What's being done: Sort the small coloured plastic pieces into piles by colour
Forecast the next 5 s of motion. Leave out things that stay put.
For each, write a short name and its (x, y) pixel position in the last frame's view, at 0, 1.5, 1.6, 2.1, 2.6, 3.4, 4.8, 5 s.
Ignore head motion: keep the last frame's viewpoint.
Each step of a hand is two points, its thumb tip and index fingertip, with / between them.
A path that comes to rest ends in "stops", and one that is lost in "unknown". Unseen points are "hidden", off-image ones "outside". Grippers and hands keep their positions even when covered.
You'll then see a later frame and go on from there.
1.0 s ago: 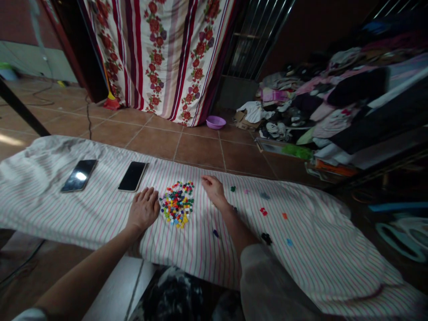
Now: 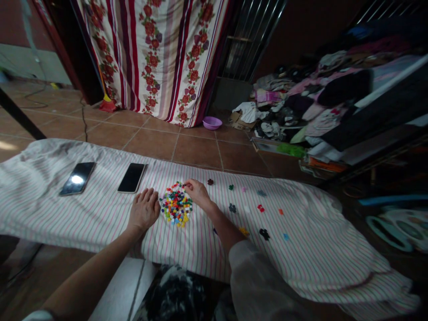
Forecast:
small black plastic piece: (184, 185) (204, 189) (210, 189) (243, 202) (242, 209) (274, 226) (257, 227) (258, 228)
right hand: (186, 187)/(182, 186) (202, 190)/(203, 189) (209, 191)/(210, 190) (240, 202)/(241, 201) (242, 211)/(242, 209) (276, 228)/(272, 224) (259, 231)/(254, 223) (261, 234)/(256, 224)

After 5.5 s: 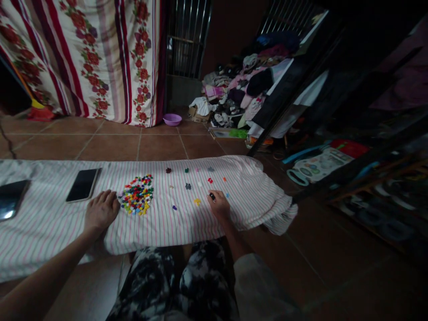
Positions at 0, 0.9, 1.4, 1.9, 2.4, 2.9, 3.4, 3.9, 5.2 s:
small black plastic piece: hidden hidden hidden hidden hidden (141, 183) (148, 181) (160, 186) (210, 187)
right hand: (211, 196)/(208, 191) (208, 192)/(206, 190) (147, 188)/(143, 190) (139, 187)/(138, 189) (139, 186)/(138, 189) (142, 184)/(141, 186) (148, 182)/(147, 181) (160, 190)/(159, 187) (213, 190)/(211, 187)

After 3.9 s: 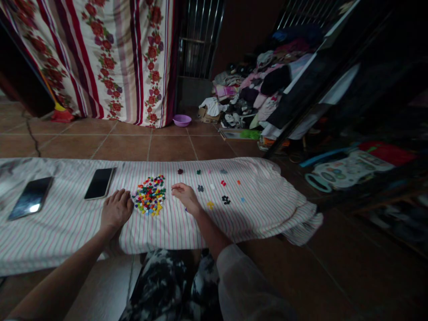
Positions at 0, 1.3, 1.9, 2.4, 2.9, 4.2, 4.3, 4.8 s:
small black plastic piece: (173, 188) (224, 191) (229, 198) (224, 198) hidden hidden hidden hidden
right hand: (173, 193)/(171, 189) (227, 194)/(225, 191) (233, 202)/(227, 198) (224, 203)/(223, 195) (221, 199)/(220, 194) (222, 199)/(220, 197) (223, 198)/(220, 196) (208, 192)/(205, 190)

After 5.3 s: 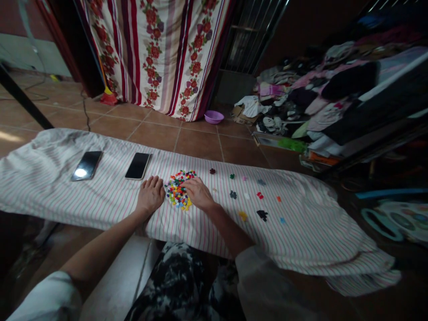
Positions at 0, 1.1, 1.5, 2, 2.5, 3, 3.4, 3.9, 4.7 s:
small grey plastic piece: hidden hidden hidden (169, 182) (178, 179) (184, 185) (195, 189) (229, 194) (236, 197)
right hand: (187, 188)/(179, 187) (180, 183)/(175, 182) (175, 184)/(171, 183) (172, 183)/(171, 183) (178, 177)/(177, 179) (186, 182)/(187, 185) (196, 188)/(198, 188) (229, 195)/(230, 194) (240, 202)/(234, 197)

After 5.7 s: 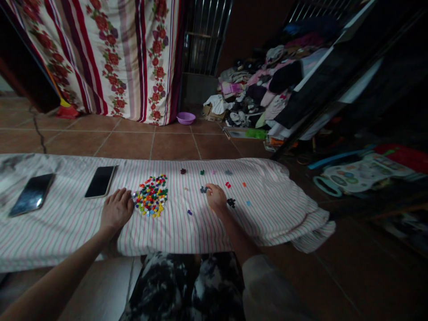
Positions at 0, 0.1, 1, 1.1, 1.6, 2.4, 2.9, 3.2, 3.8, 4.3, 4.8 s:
small grey plastic piece: hidden hidden hidden hidden hidden hidden (146, 187) (147, 186) (159, 190) (200, 186) (202, 186)
right hand: (210, 192)/(205, 187) (209, 193)/(204, 187) (208, 189)/(202, 187) (207, 187)/(201, 185) (163, 189)/(158, 190) (148, 188)/(145, 189) (148, 190)/(145, 189) (148, 190)/(145, 188) (158, 192)/(159, 190) (203, 188)/(200, 186) (206, 187)/(201, 186)

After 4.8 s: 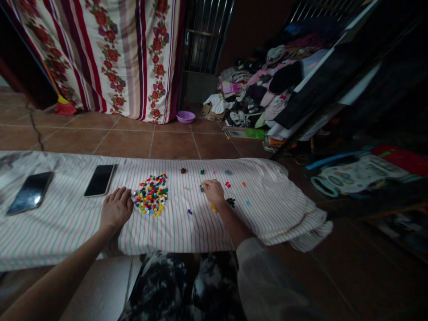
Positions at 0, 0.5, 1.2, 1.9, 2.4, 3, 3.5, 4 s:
right hand: (206, 186)/(201, 185) (206, 189)/(199, 185) (200, 192)/(197, 187) (175, 189)/(171, 187) (104, 209)/(100, 198) (141, 195)/(132, 188) (153, 193)/(146, 195) (145, 188)/(140, 189)

